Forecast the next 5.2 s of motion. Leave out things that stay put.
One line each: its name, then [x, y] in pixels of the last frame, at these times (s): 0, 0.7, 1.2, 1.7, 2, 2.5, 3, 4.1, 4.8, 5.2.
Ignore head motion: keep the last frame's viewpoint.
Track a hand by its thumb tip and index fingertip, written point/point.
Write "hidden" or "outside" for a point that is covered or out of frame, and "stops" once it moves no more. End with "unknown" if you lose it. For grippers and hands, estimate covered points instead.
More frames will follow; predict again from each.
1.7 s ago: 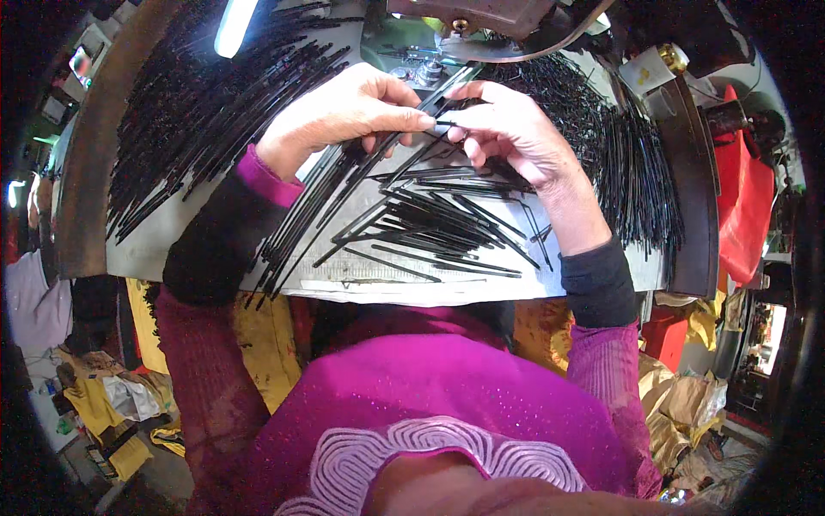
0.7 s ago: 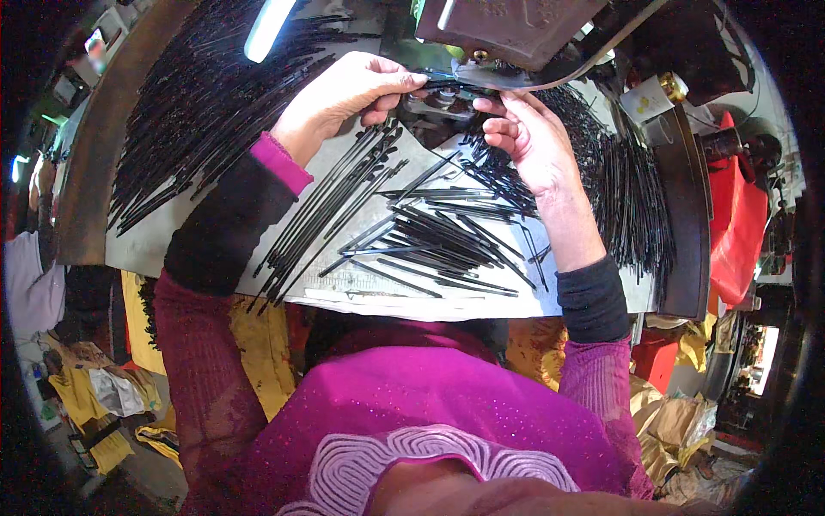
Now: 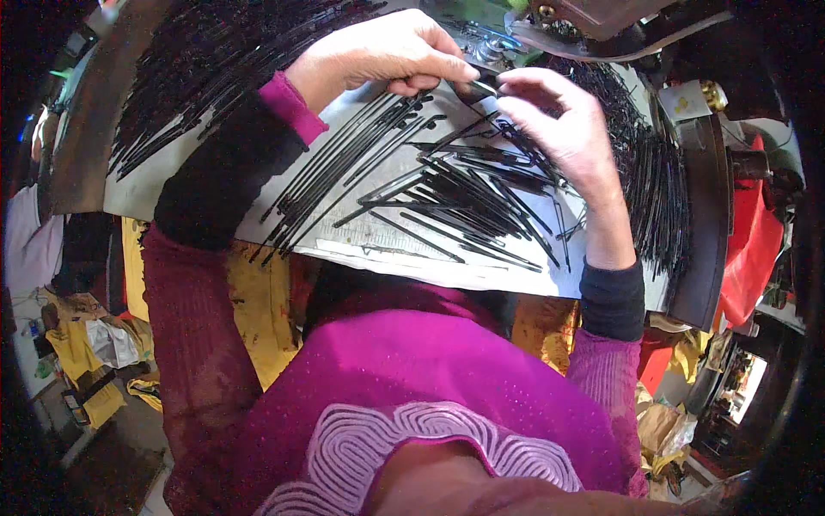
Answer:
black folding umbrella rib: [496, 94] [516, 159] [503, 153] [501, 150] [501, 150] [502, 149] [513, 140] [514, 140] [504, 138] [500, 137]
thin black rod with plastic tip: [367, 177] [370, 163] [381, 117] [368, 123] [367, 123] [372, 121] [389, 107] [420, 105] [449, 125] [435, 130]
left hand: [481, 79]/[458, 91] [461, 92]/[454, 82] [480, 45]/[479, 51] [480, 45]/[477, 50] [477, 46]/[474, 48] [478, 51]/[479, 48] [489, 39]/[488, 35] [491, 43]/[481, 54] [504, 53]/[491, 72] [504, 49]/[482, 74]
right hand: [506, 105]/[506, 86] [505, 141]/[489, 120] [493, 131]/[480, 110] unknown

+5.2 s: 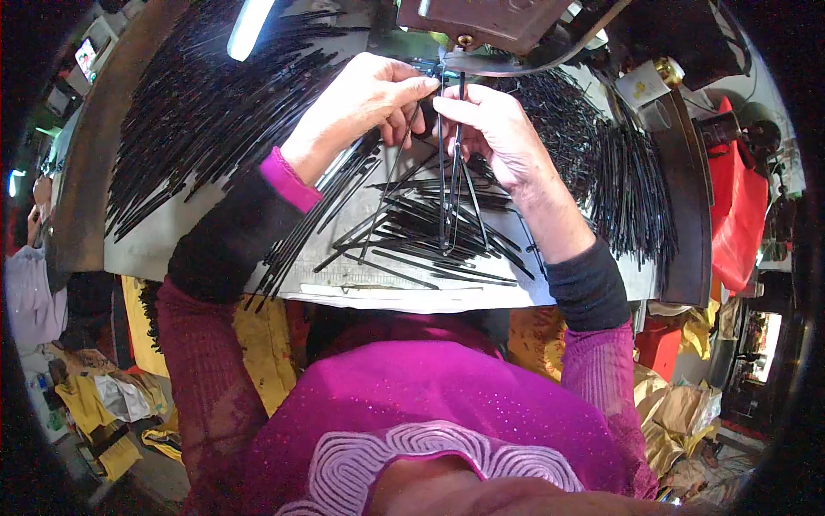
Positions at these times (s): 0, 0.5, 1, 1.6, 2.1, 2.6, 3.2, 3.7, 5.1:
black folding umbrella rib: [452, 165] [452, 163] [452, 168] [618, 171] hidden hidden hidden hidden hidden
thin black rod with plastic tip: [391, 170] [385, 173] [420, 169] hidden hidden hidden hidden hidden hidden
short black metal strut: hidden hidden hidden [376, 172] [376, 172] [354, 178] [401, 137] [408, 128] [402, 95]
thin black wire link: hidden hidden hidden hidden hidden hidden [515, 179] [452, 130] [451, 97]
left hand: [441, 82]/[428, 108] [438, 85]/[422, 111] [448, 87]/[425, 110] [358, 194]/[349, 183] [357, 184]/[354, 178] [371, 158]/[379, 145] [417, 132]/[408, 143] [424, 121]/[422, 137] [420, 85]/[418, 105]
right hand: [442, 102]/[440, 108] [443, 101]/[438, 111] [437, 103]/[433, 112] [603, 127]/[605, 115] [503, 161]/[499, 143] [464, 162]/[450, 144] [529, 178]/[528, 175] [469, 144]/[454, 133] [475, 113]/[456, 105]

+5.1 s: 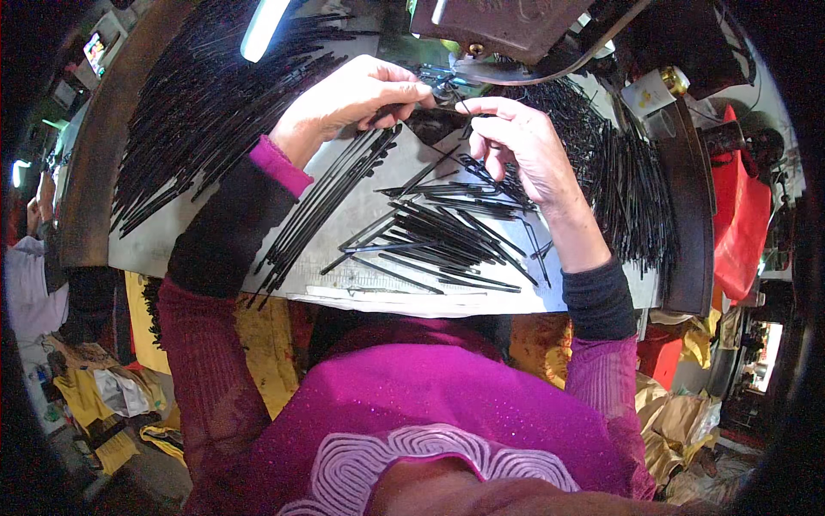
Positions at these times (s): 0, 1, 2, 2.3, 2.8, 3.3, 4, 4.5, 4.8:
short black metal strut: [410, 101] [413, 100] [499, 139] [517, 184] [487, 186] [489, 180] [491, 180] [481, 182] [489, 171]
thin black wire link: [459, 103] [465, 108] hidden hidden [452, 116] [454, 110] [455, 111] [449, 124] hidden
black folding umbrella rib: hidden hidden [269, 170] [299, 172] [358, 148] [366, 142] [364, 139] [385, 162] [410, 145]
left hand: [429, 91]/[426, 111] [428, 92]/[424, 108] [326, 135]/[314, 129] [360, 123]/[347, 116] [432, 100]/[416, 92] [439, 96]/[422, 96] [436, 90]/[428, 105] [450, 105]/[440, 112] [444, 129]/[439, 128]
right hand: [482, 120]/[463, 111] [480, 123]/[463, 113] [530, 91]/[512, 86] [485, 110]/[462, 108] [454, 132]/[440, 116] [456, 124]/[443, 107] [459, 124]/[441, 112] [440, 147]/[442, 165] [460, 130]/[447, 129]

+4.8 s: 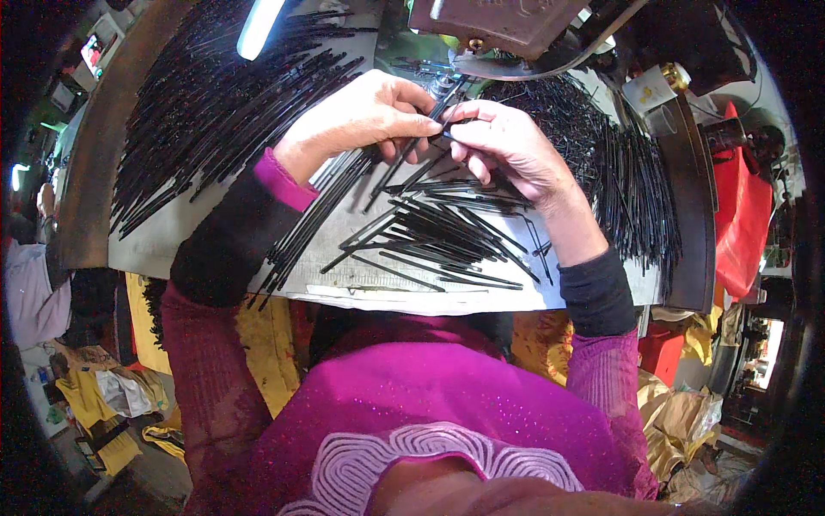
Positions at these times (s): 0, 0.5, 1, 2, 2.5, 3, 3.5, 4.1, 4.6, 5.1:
black folding umbrella rib: [410, 142] [409, 143] [439, 75] [446, 78] [448, 137] [480, 185] [464, 192] [462, 183] [464, 170] [457, 170]
thin black rod with plastic tip: hidden hidden hidden hidden hidden [320, 197] [342, 188] [355, 199] [377, 180] [362, 172]
left hand: [444, 125]/[439, 125] [446, 139]/[434, 145] [418, 76]/[412, 94] [427, 74]/[419, 90] [439, 129]/[429, 138] [388, 141]/[372, 130] [418, 109]/[423, 97] [429, 97]/[435, 87] [442, 88]/[445, 73] [442, 81]/[435, 84]
right hand: [461, 126]/[448, 126] [482, 121]/[457, 112] [508, 85]/[492, 78] [510, 87]/[493, 82] [456, 144]/[455, 125] [466, 173]/[450, 158] [455, 179]/[442, 156] [455, 168]/[443, 143] [458, 151]/[447, 125] [455, 147]/[447, 129]

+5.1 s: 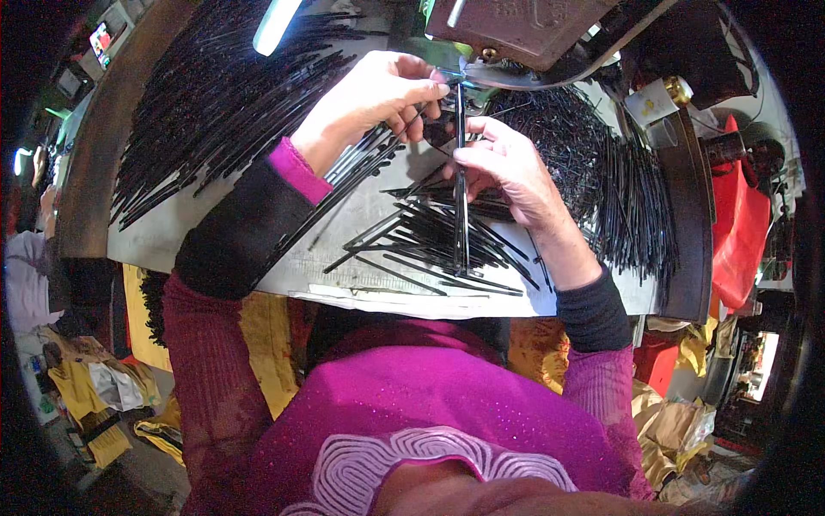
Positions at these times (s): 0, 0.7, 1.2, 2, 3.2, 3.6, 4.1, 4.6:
thin black rod with plastic tip: [367, 174] [407, 183] [408, 182] [406, 180] hidden hidden hidden hidden
short black metal strut: hidden hidden hidden hidden [428, 139] [409, 139] stops
thin black wire link: hidden hidden hidden hidden [452, 155] [450, 153] [472, 162] [469, 149]
left hand: [450, 88]/[442, 90] [452, 94]/[448, 105] [457, 93]/[447, 114] [455, 94]/[439, 115] [419, 144]/[412, 137] [416, 135]/[413, 131] [428, 128]/[441, 129] [432, 136]/[434, 140]
right hand: [460, 153]/[453, 135] [465, 130]/[457, 122] [462, 126]/[455, 121] [454, 119]/[446, 123] [469, 166]/[464, 152] [469, 159]/[457, 144] [489, 154]/[490, 149] [488, 169]/[479, 163]

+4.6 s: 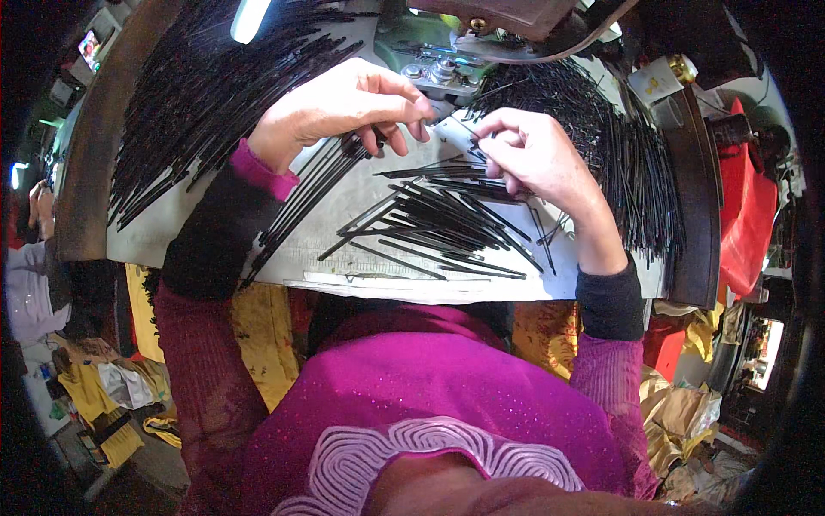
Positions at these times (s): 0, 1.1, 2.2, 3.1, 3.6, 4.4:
short black metal strut: [406, 123] [408, 112] [415, 82] [460, 127] [513, 166] [490, 164]
thin black wire link: [467, 128] [460, 119] [463, 83] hidden hidden [457, 91]
black folding umbrella rib: hidden hidden hidden hidden [300, 122] [351, 133]
left hand: [426, 114]/[429, 119] [414, 111]/[425, 95] [425, 69]/[430, 84] [434, 104]/[416, 115] [344, 88]/[338, 80] [414, 81]/[404, 70]
right hand: [487, 148]/[478, 141] [469, 131]/[458, 123] [479, 98]/[465, 89] [517, 77]/[500, 73] [493, 88]/[470, 87] [457, 112]/[438, 105]

